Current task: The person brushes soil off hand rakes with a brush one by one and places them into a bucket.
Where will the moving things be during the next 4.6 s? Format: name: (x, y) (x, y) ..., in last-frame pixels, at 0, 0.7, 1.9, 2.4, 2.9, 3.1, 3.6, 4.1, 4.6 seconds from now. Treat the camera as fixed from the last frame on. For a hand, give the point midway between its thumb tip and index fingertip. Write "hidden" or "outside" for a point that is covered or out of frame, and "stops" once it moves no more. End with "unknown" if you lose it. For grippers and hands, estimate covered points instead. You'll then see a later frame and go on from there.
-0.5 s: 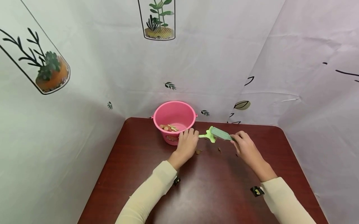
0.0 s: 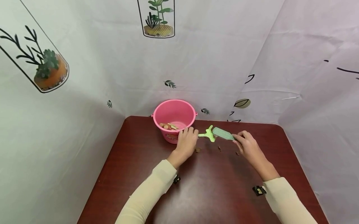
right hand: (232, 140) (237, 138) (231, 140) (232, 140) (239, 138) (234, 139) (226, 142) (231, 142) (233, 142)

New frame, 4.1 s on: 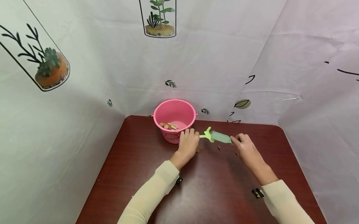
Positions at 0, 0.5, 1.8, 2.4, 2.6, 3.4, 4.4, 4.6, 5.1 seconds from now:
pale green scrub brush: (224, 139) (226, 139) (219, 135) (222, 135) (224, 136) (230, 134) (221, 136) (223, 136) (228, 135)
right hand: (231, 142) (233, 143) (226, 139) (232, 139) (232, 139) (238, 139) (228, 140) (231, 140) (237, 141)

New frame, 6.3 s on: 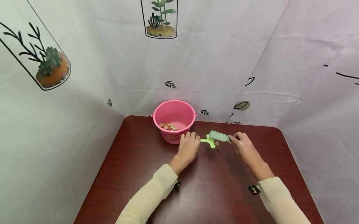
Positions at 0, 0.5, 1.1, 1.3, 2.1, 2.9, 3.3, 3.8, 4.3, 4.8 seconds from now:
pale green scrub brush: (222, 137) (225, 138) (231, 135) (233, 131) (216, 141) (226, 135) (223, 136) (219, 140) (224, 135) (229, 132)
right hand: (229, 140) (232, 142) (237, 139) (240, 137) (226, 143) (236, 140) (232, 141) (228, 143) (235, 140) (236, 137)

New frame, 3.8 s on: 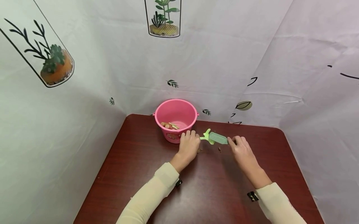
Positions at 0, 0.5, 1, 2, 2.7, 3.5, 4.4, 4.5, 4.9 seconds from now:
pale green scrub brush: (220, 139) (226, 135) (231, 132) (217, 136) (220, 136) (216, 137) (228, 133) (225, 132) (219, 134)
right hand: (230, 143) (236, 140) (238, 137) (226, 138) (230, 139) (223, 139) (235, 137) (232, 137) (225, 139)

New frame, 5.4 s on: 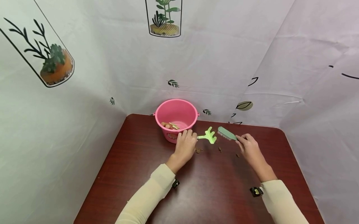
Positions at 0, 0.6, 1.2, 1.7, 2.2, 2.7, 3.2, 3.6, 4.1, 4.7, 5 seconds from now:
light green toy hand rake: (207, 136) (206, 135) (207, 138) (207, 139) (209, 137) (209, 135) (210, 133) (209, 133) (205, 125) (182, 114) (178, 111)
pale green scrub brush: (229, 135) (231, 133) (227, 133) (221, 133) (219, 136) (224, 137) (222, 134) (222, 134) (226, 139) (237, 140) (240, 140)
left hand: (193, 139) (194, 141) (195, 143) (197, 145) (197, 146) (198, 143) (198, 142) (198, 142) (194, 134) (170, 122) (165, 120)
right hand: (235, 140) (238, 139) (234, 139) (228, 139) (223, 143) (230, 144) (228, 141) (228, 142) (232, 146) (244, 147) (247, 147)

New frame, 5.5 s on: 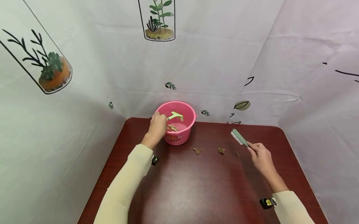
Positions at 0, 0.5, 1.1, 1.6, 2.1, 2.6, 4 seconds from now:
light green toy hand rake: (173, 116) (177, 119) (178, 124) stops
pale green scrub brush: (241, 139) (241, 140) (241, 140) (242, 140) (244, 138) (247, 142) (247, 161)
left hand: (164, 122) (169, 123) (172, 125) (170, 124) (167, 121) (172, 131) (163, 158)
right hand: (248, 146) (248, 147) (247, 147) (249, 147) (252, 145) (254, 149) (252, 167)

